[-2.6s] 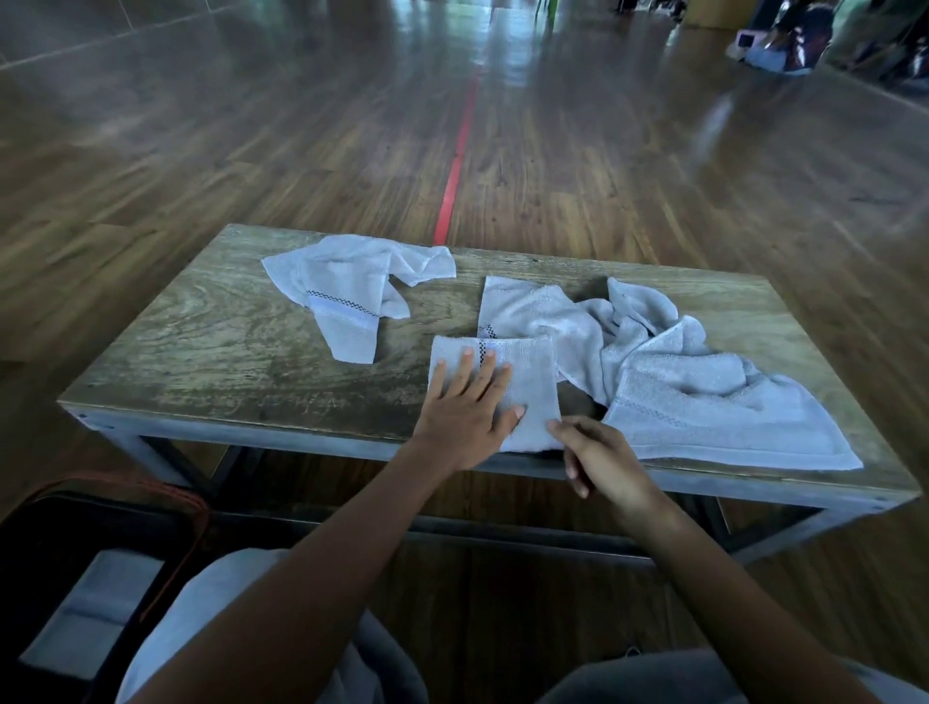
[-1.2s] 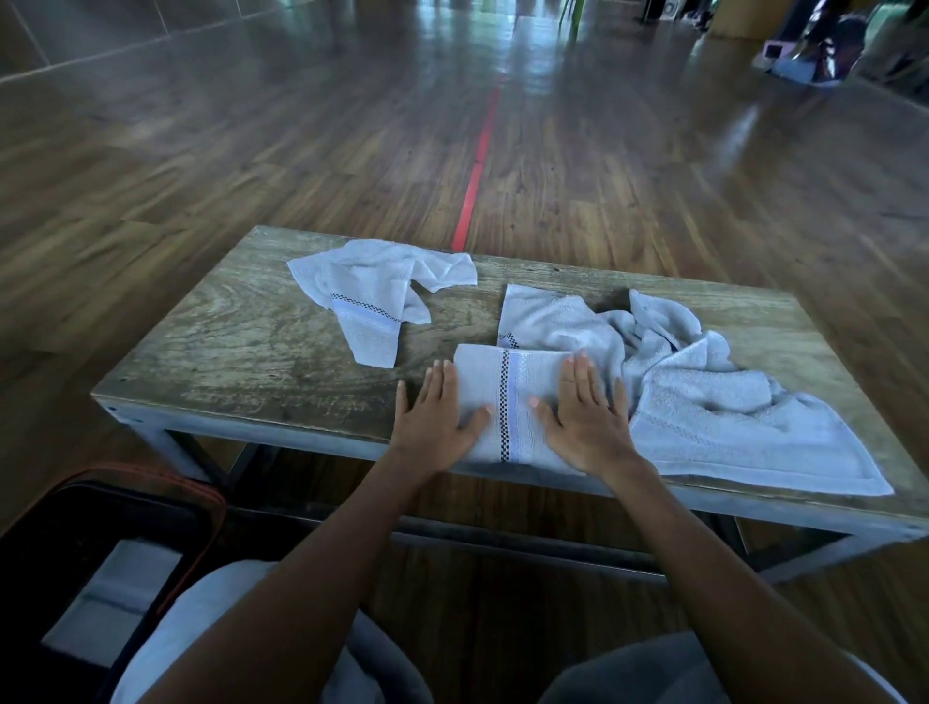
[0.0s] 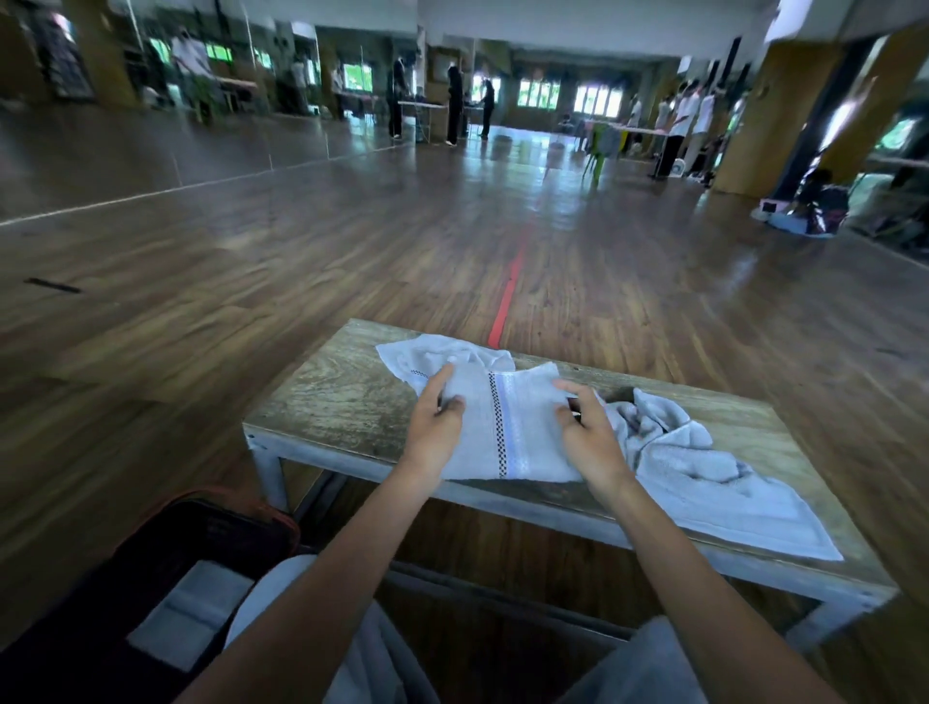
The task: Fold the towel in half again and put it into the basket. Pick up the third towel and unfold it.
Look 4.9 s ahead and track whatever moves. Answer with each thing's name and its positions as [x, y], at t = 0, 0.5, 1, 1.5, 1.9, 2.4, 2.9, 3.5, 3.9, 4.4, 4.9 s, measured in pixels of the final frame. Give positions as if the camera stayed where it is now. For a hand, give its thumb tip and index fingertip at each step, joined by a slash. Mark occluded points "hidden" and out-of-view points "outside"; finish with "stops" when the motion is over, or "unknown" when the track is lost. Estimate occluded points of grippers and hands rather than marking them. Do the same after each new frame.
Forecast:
white towel with checkered stripe: [505, 424] [305, 448] [164, 525] [189, 606] [192, 609] [186, 610] [205, 588] [205, 588] [205, 588] hidden hidden
left hand: [458, 398]/[454, 366] [232, 448]/[223, 409] [95, 547]/[61, 527] [147, 637]/[119, 631] [151, 644]/[124, 640] [167, 626]/[138, 615] [155, 477]/[144, 478] [476, 395]/[466, 386] [628, 456]/[614, 441] [648, 528]/[649, 505] [663, 514]/[660, 519]
right hand: [560, 405]/[552, 383] [364, 421]/[347, 387] [215, 486]/[185, 466] [219, 564]/[192, 559] [220, 569]/[195, 564] [215, 581]/[181, 564] [210, 470]/[208, 456] [525, 405]/[524, 397] [689, 474]/[693, 459] [711, 549]/[704, 520] [710, 546]/[709, 548]

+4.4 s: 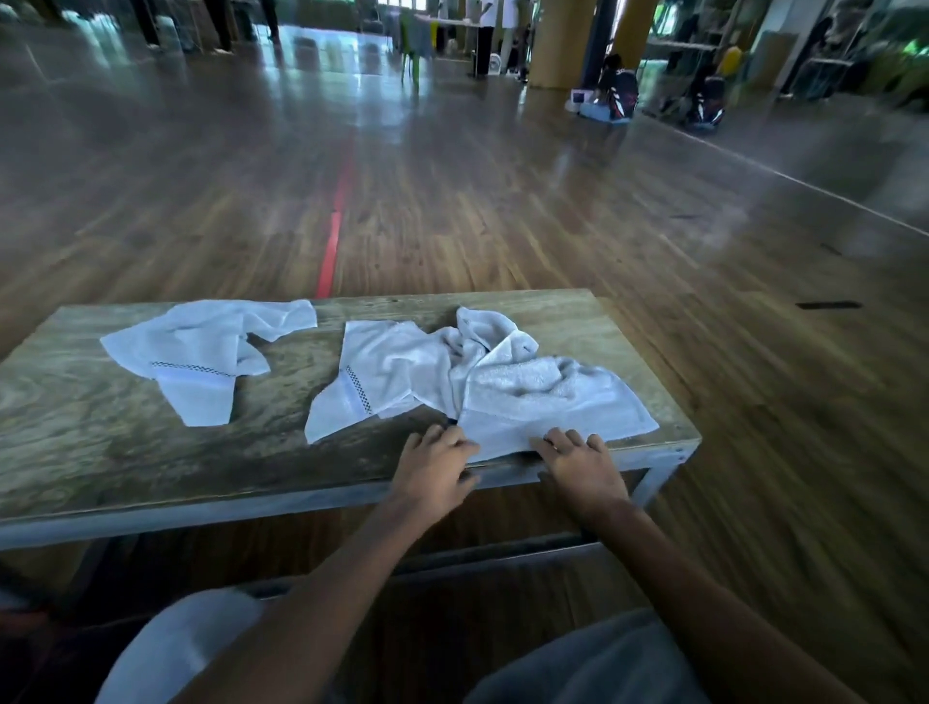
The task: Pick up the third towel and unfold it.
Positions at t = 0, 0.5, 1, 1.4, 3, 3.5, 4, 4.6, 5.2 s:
white towel with checkered stripe: [544, 402] [545, 400] [541, 351] [496, 23] outside outside [175, 573] [332, 468] [339, 448]
left hand: [479, 467]/[478, 439] [481, 455]/[482, 459] [387, 227]/[382, 244] outside unknown
right hand: [544, 464]/[534, 434] [539, 466]/[540, 466] [655, 296]/[656, 304] outside unknown

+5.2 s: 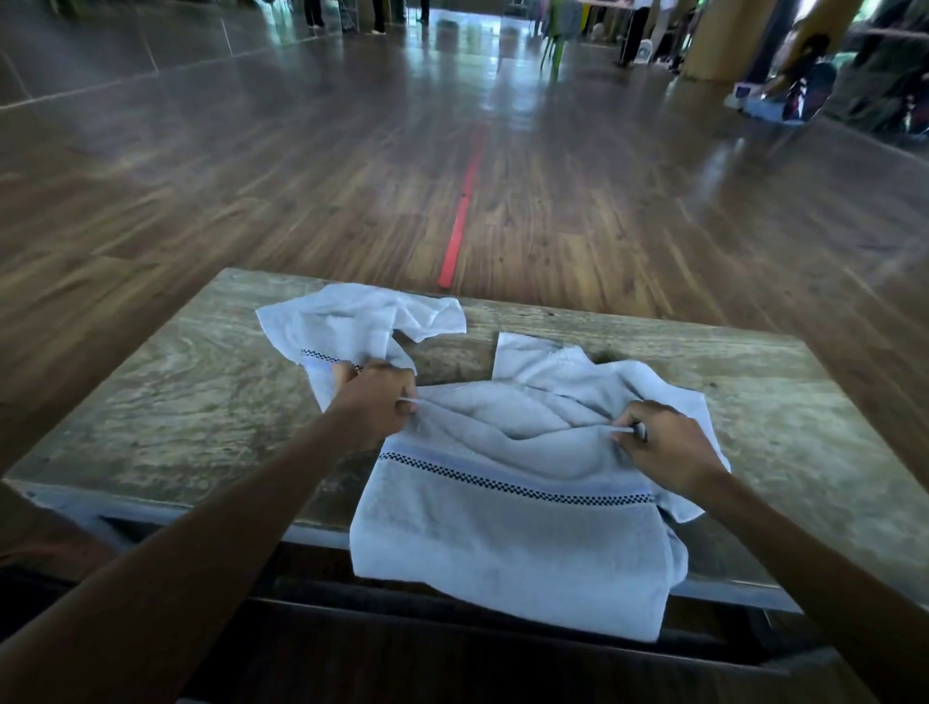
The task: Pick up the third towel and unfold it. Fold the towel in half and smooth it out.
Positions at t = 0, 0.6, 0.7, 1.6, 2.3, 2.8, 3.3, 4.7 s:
white towel with checkered stripe: [515, 523] [523, 515] [532, 511] [744, 396] [690, 423] [667, 320] [574, 513] [553, 459]
left hand: [410, 393]/[410, 398] [406, 406]/[400, 402] [402, 402]/[398, 393] [379, 82]/[362, 22] [405, 74]/[398, 86] [377, 184]/[388, 190] [391, 488]/[403, 467] [423, 394]/[429, 371]
right hand: [620, 436]/[618, 442] [659, 429]/[645, 418] [682, 416]/[662, 418] outside outside outside [748, 543]/[748, 546] [685, 419]/[658, 407]

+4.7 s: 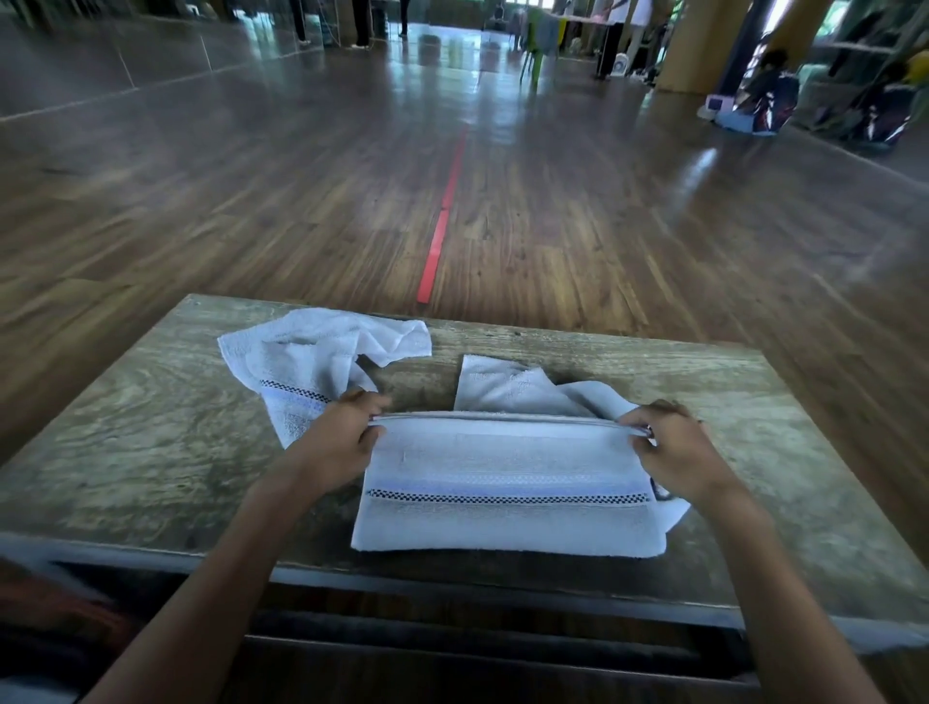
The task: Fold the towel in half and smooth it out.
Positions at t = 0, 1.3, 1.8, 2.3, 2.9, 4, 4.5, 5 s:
white towel with checkered stripe: [511, 483] [547, 504] [521, 508] [521, 510] [516, 504] [489, 504] [523, 507] [576, 504]
left hand: [380, 423]/[387, 398] [358, 400]/[372, 390] [359, 550]/[374, 539] [468, 498]/[471, 472] [455, 502]/[438, 438] [378, 514]/[349, 486] [425, 474]/[406, 486] [622, 591]/[623, 564]
right hand: [638, 440]/[613, 428] [760, 457]/[754, 445] [678, 587]/[670, 580] [573, 509]/[572, 486] [561, 516]/[584, 454] [394, 430]/[400, 427] [500, 382]/[484, 376] [634, 458]/[639, 448]

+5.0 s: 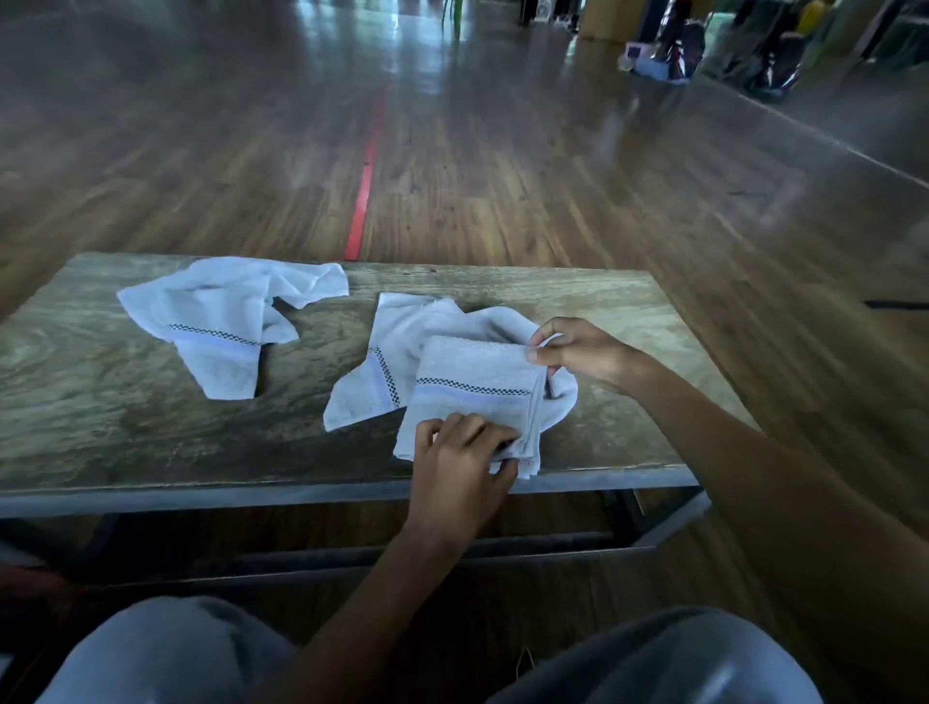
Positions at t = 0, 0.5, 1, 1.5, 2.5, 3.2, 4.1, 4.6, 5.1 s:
white towel with checkered stripe: [476, 399] [485, 407] [485, 393] [432, 344] [427, 427] [421, 423] [410, 422] stops
left hand: [512, 459]/[513, 438] [515, 386]/[503, 366] [514, 344]/[490, 341] [394, 274]/[363, 284] [375, 367]/[375, 366] [377, 372]/[380, 351] [373, 487]/[370, 471] [352, 463]/[356, 491] [397, 406]/[390, 409]
right hand: [526, 357]/[531, 349] [520, 372]/[529, 372] [524, 340]/[522, 330] [504, 313]/[504, 305] [465, 367]/[474, 362] [447, 370]/[449, 360] [394, 429]/[403, 376] [401, 417]/[404, 371] [498, 411]/[501, 412]

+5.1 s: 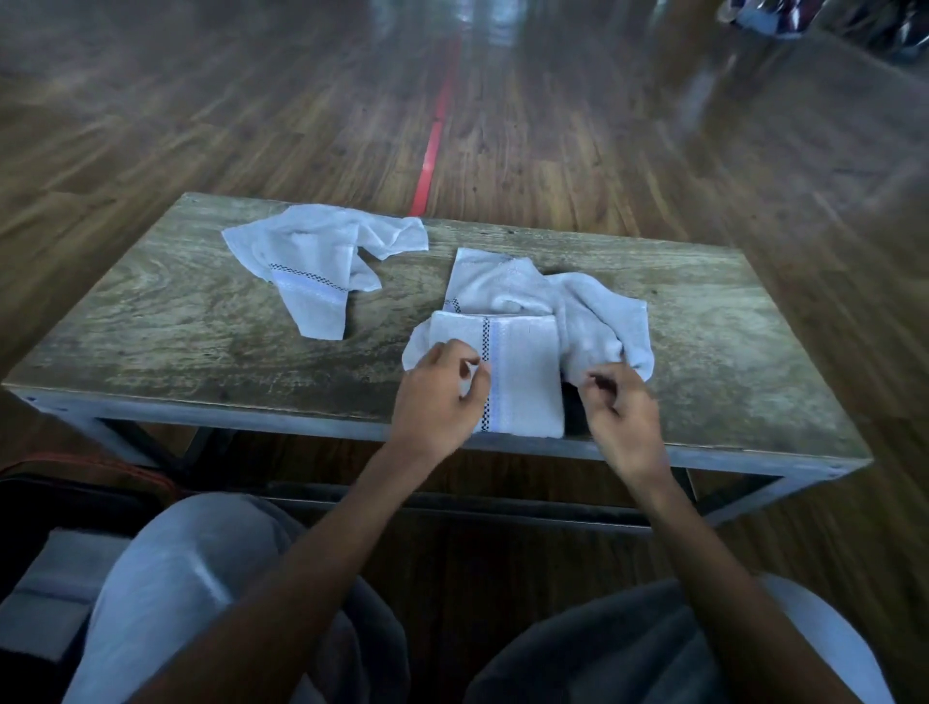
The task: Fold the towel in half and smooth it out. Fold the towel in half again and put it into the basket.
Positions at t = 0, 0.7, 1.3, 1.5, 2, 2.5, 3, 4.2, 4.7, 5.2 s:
white towel with checkered stripe: [496, 373] [496, 374] [494, 373] [488, 374] [494, 378] [498, 378] [500, 377] outside outside [20, 585]
left hand: [486, 359]/[476, 362] [503, 379]/[491, 336] [499, 369]/[482, 323] [477, 370]/[457, 321] [446, 352]/[426, 322] [457, 356]/[450, 367] [452, 337]/[448, 344] outside outside outside
right hand: [581, 375]/[581, 376] [539, 403]/[544, 432] [562, 355]/[572, 349] [499, 370]/[508, 330] [552, 347]/[566, 351] [538, 357]/[555, 378] [536, 359]/[553, 368] outside outside [3, 532]/[14, 529]

